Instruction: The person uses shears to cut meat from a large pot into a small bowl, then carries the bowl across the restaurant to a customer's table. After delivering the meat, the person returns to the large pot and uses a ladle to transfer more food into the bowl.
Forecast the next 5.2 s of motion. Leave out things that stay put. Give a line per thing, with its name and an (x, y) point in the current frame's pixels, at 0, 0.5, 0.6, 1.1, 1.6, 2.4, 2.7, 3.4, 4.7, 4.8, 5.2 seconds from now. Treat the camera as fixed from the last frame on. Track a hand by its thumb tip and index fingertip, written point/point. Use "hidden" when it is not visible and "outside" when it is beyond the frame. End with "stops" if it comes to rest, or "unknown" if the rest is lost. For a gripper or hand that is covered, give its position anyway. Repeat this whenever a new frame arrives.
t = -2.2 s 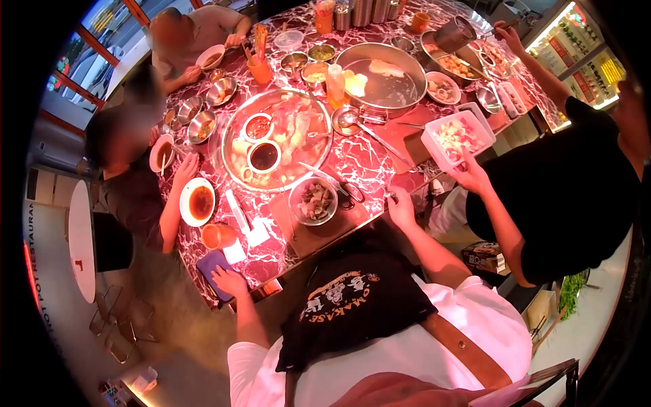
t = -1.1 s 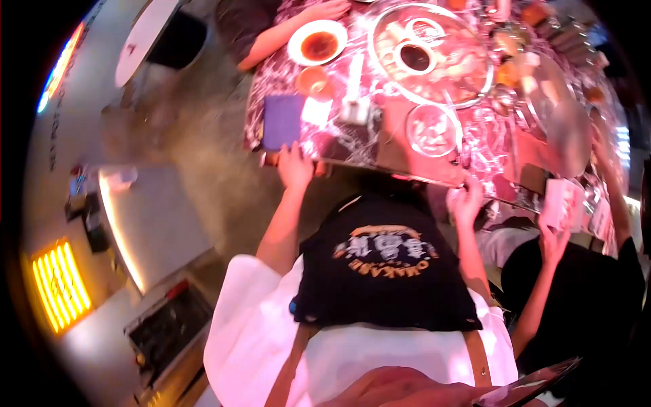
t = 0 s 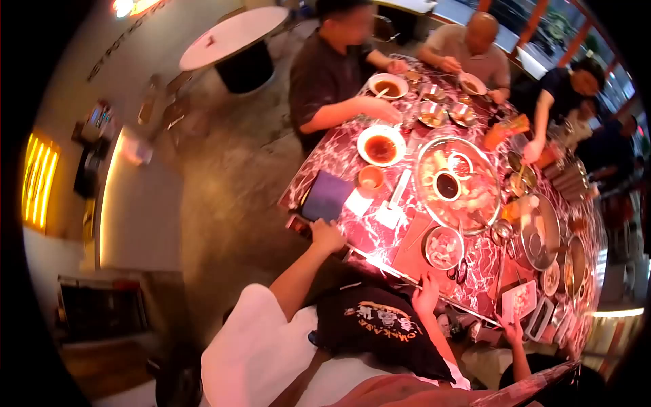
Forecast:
left hand: (344, 237)/(330, 224) (343, 239)/(330, 221) (341, 240)/(329, 221) (343, 239)/(332, 220) (349, 238)/(333, 227) (353, 237)/(338, 233) (344, 241)/(330, 220) (375, 222)/(365, 206) (348, 210)/(348, 203) (326, 206)/(327, 198) (331, 214)/(324, 199)
right hand: (417, 286)/(422, 273) (421, 289)/(426, 275) (421, 289)/(426, 276) (425, 297)/(432, 285) (460, 316)/(466, 310) (468, 289)/(475, 280) (433, 294)/(441, 282) (431, 294)/(439, 283) (427, 298)/(438, 282) stops

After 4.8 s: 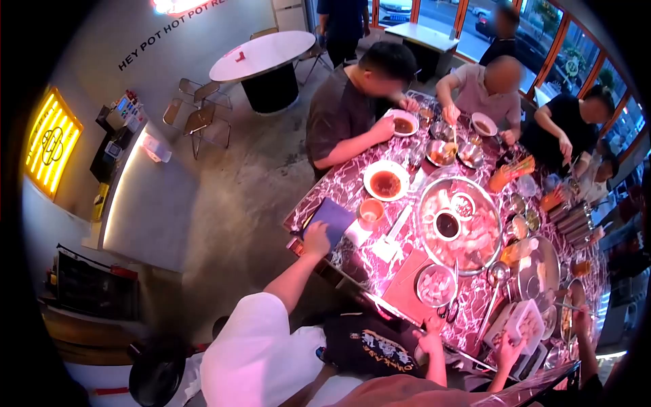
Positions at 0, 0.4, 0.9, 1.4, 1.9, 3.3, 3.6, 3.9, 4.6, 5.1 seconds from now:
left hand: (325, 232)/(327, 225) (329, 240)/(324, 226) (329, 240)/(322, 225) (329, 241)/(323, 226) (331, 243)/(323, 225) (334, 249)/(323, 227) (334, 248)/(323, 226) (328, 242)/(324, 230) (149, 37)/(151, 44) (323, 227)/(322, 224)

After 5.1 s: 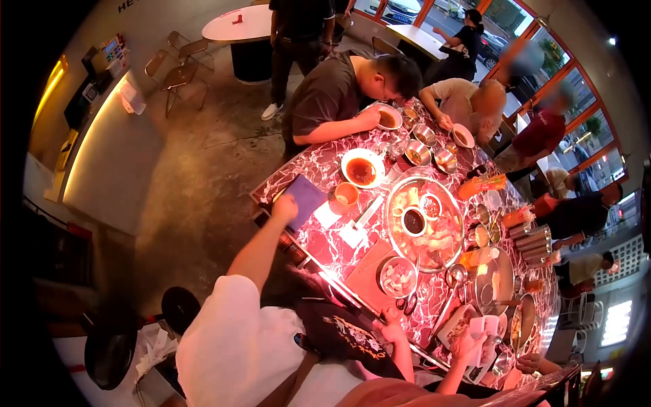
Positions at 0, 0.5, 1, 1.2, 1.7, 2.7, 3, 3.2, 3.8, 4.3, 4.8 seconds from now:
left hand: (294, 204)/(292, 201) (297, 214)/(295, 202) (301, 220)/(297, 204) (301, 221)/(299, 204) (300, 218)/(296, 204) (302, 222)/(301, 205) (304, 220)/(298, 206) (304, 220)/(299, 206) (302, 224)/(304, 208) (299, 226)/(303, 216) (300, 225)/(304, 218)
right hand: (374, 323)/(385, 310) (373, 323)/(385, 310) (373, 322)/(384, 309) (375, 321)/(384, 311) (372, 324)/(382, 307) (385, 312)/(391, 305) (379, 314)/(388, 305) (373, 315)/(387, 306) (358, 317)/(385, 303) stops

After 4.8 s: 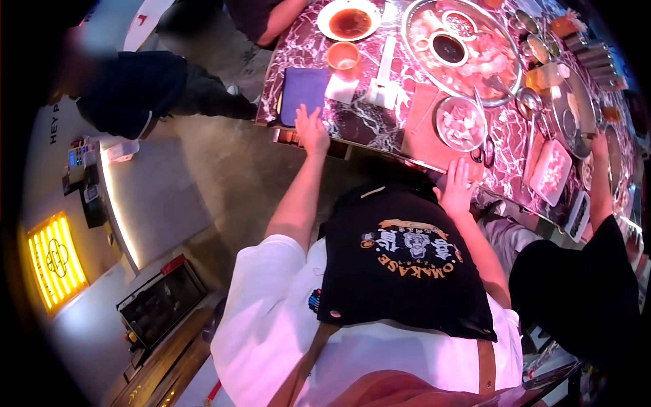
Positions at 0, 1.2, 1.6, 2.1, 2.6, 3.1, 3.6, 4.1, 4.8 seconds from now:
left hand: (318, 118)/(318, 108) (316, 118)/(314, 109) (290, 100)/(292, 95) (137, 101)/(158, 54) (297, 114)/(286, 103) unknown
right hand: (437, 189)/(455, 161) (443, 184)/(454, 159) (465, 188)/(464, 172) (598, 253)/(589, 183) (462, 160)/(459, 170) stops

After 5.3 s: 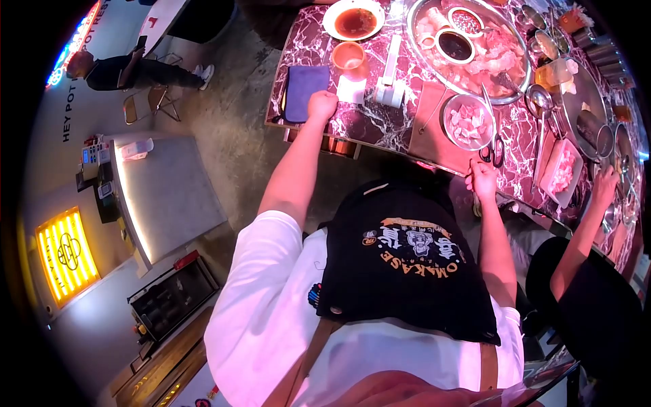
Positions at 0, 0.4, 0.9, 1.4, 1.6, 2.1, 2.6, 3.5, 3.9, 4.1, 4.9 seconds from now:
left hand: (334, 97)/(333, 99) (337, 104)/(336, 101) (346, 122)/(344, 104) (350, 127)/(348, 105) (352, 127)/(347, 104) (357, 125)/(351, 106) (359, 129)/(354, 116) (359, 126)/(350, 105) (359, 127)/(350, 105) (369, 123)/(363, 108) (461, 129)/(453, 115)

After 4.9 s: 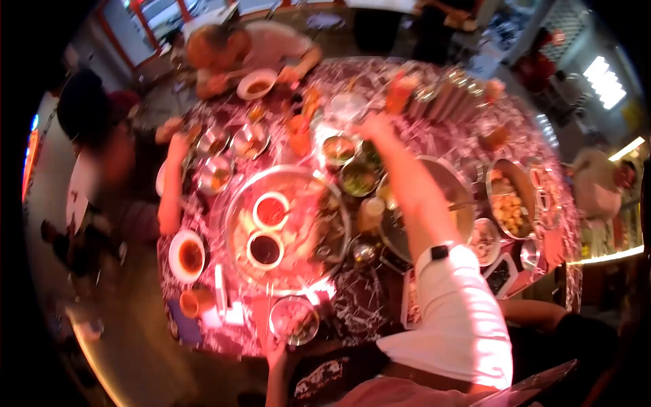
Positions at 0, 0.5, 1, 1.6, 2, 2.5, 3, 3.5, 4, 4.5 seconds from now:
small steel bowl of meat: (294, 321) (302, 275) (335, 183) (317, 180) (320, 180) (322, 185) (322, 192) (297, 305) (285, 329) (276, 335)
metal tongs: hidden (386, 127) (393, 136) (348, 139) (351, 136) (369, 170) (359, 162) (378, 175) (363, 184) hidden
squeeze bottle of yellow oil: (370, 216) (370, 216) (370, 216) (370, 216) (370, 216) (370, 216) (370, 216) (370, 216) (364, 216) (325, 346)
left hand: (285, 335)/(277, 324) (286, 293)/(282, 278) (319, 199)/(320, 189) (306, 196)/(302, 184) (306, 195)/(303, 184) (309, 203)/(308, 194) (312, 210)/(307, 199) (289, 323)/(283, 309) (279, 345)/(278, 335) (243, 377)/(244, 372)
right hand: (351, 132)/(372, 115) (384, 115)/(392, 111) (395, 128)/(402, 126) (347, 141)/(352, 134) (353, 134)/(355, 130) (367, 176)/(366, 170) (374, 157)/(372, 148) (403, 173)/(405, 160) (358, 212)/(385, 204) (303, 343)/(305, 325)

